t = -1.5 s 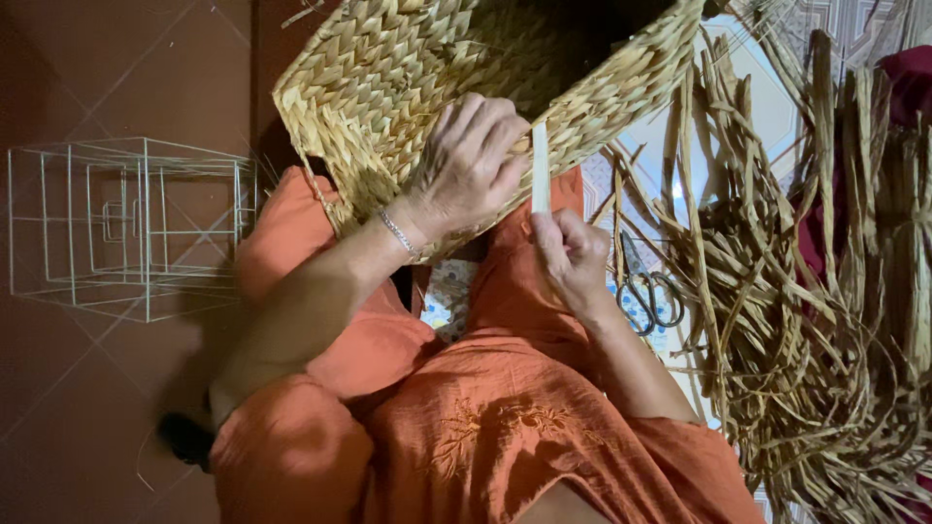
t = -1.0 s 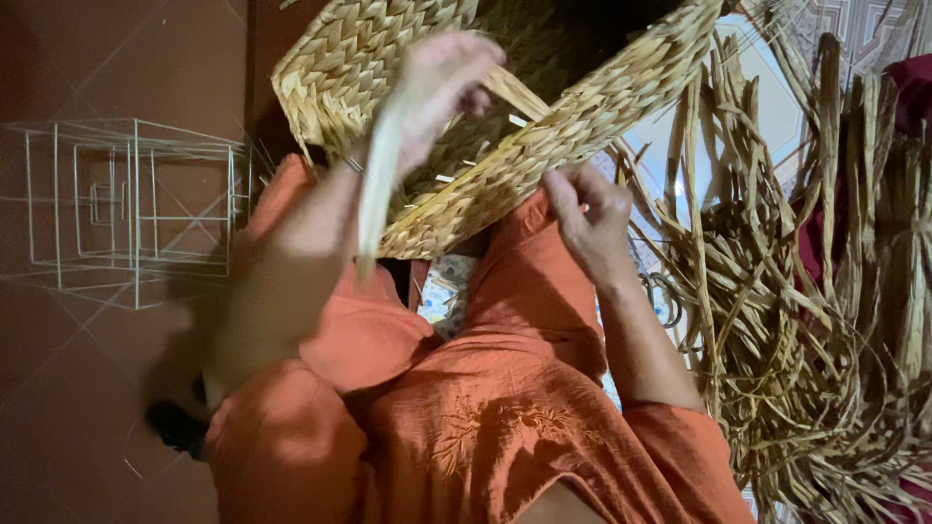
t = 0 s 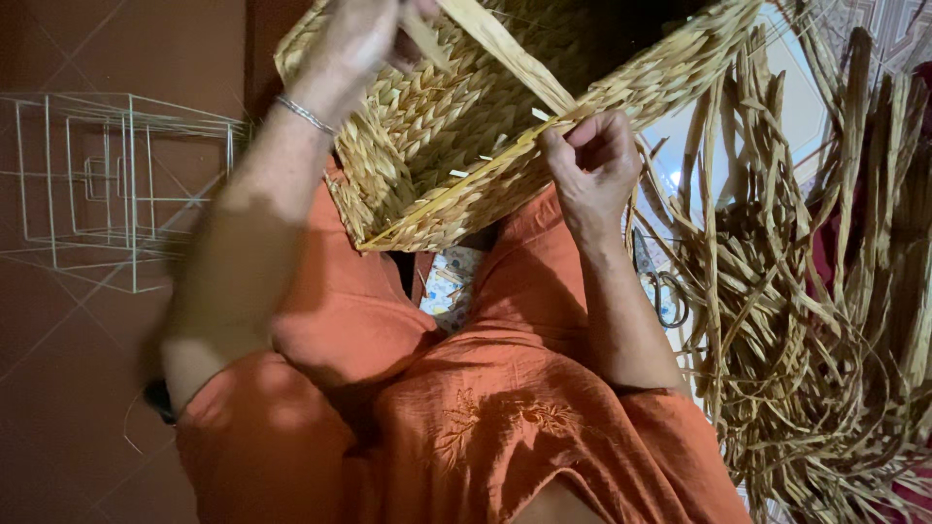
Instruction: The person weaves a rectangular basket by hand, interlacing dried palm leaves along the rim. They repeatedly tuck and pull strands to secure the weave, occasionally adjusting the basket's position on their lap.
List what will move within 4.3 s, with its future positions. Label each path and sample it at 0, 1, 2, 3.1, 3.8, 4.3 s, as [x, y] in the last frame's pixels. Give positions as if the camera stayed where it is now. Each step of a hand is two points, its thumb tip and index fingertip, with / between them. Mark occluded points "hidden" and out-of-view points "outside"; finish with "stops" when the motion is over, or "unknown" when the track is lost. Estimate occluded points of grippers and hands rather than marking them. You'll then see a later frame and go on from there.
flat dried palm leaf strand: [478, 26] [527, 47] [562, 192] [538, 215] [470, 156] hidden
left hand: outside/[420, 5] [545, 117]/[546, 65] [537, 145]/[541, 111] [532, 135]/[524, 134] [519, 94]/[504, 116] unknown
right hand: [551, 133]/[581, 148] [549, 138]/[566, 127] [605, 296]/[608, 298] [531, 203]/[546, 231] [520, 203]/[531, 233] [544, 160]/[554, 171]

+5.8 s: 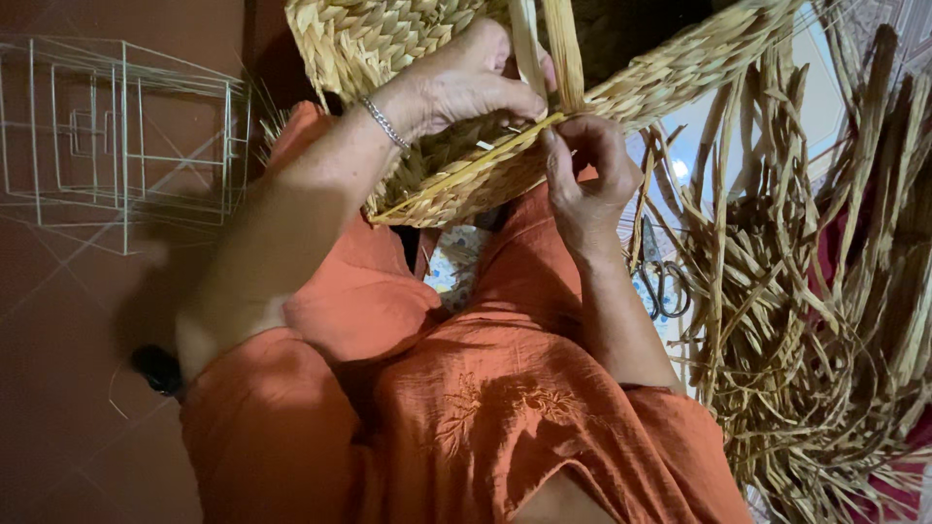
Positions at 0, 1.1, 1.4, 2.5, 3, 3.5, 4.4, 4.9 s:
flat dried palm leaf strand: [550, 41] [555, 211] [545, 194] [472, 49] [487, 46] [499, 44] [529, 58] [547, 95]
left hand: [538, 112]/[545, 91] [536, 118]/[545, 99] [514, 136]/[548, 94] [462, 28]/[466, 21] unknown
right hand: [551, 132]/[568, 133] [580, 300]/[568, 277] [541, 201]/[552, 189] [542, 172]/[544, 182] [548, 131]/[563, 155] [551, 130]/[568, 156] [545, 140]/[564, 152] [539, 177]/[544, 183]

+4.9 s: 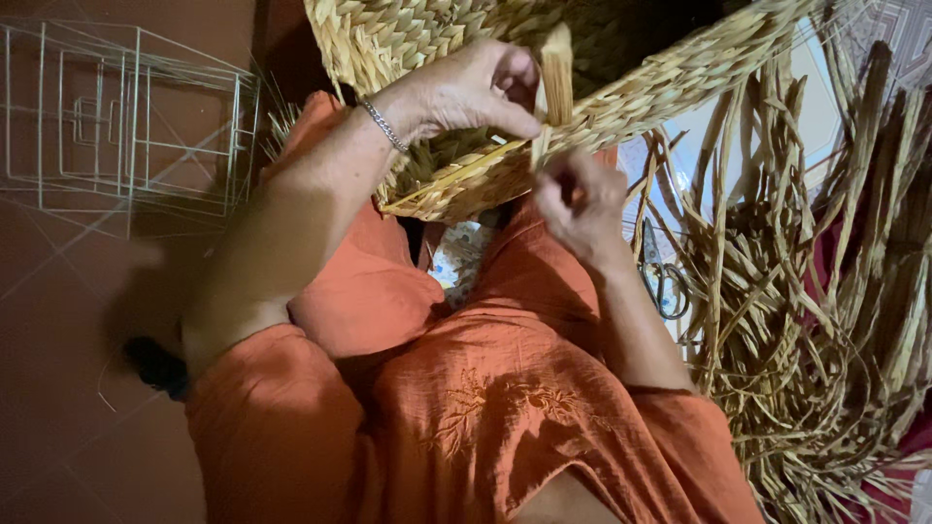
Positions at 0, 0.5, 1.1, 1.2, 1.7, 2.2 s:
woven rectangular basket: [530, 70] [529, 71] [546, 41] [544, 37] [520, 35] [515, 38]
flat dried palm leaf strand: [555, 95] [525, 189] [536, 178] [552, 169] [597, 133] [600, 146]
left hand: [534, 135]/[538, 106] [527, 121]/[520, 104] [471, 169]/[466, 158] [484, 168]/[483, 164] [555, 144]/[523, 136] [569, 79]/[564, 49]
right hand: [545, 175]/[548, 181] [516, 279]/[515, 256] [629, 118]/[660, 84] [642, 98]/[678, 64] [651, 22]/outside [590, 106]/[597, 137]

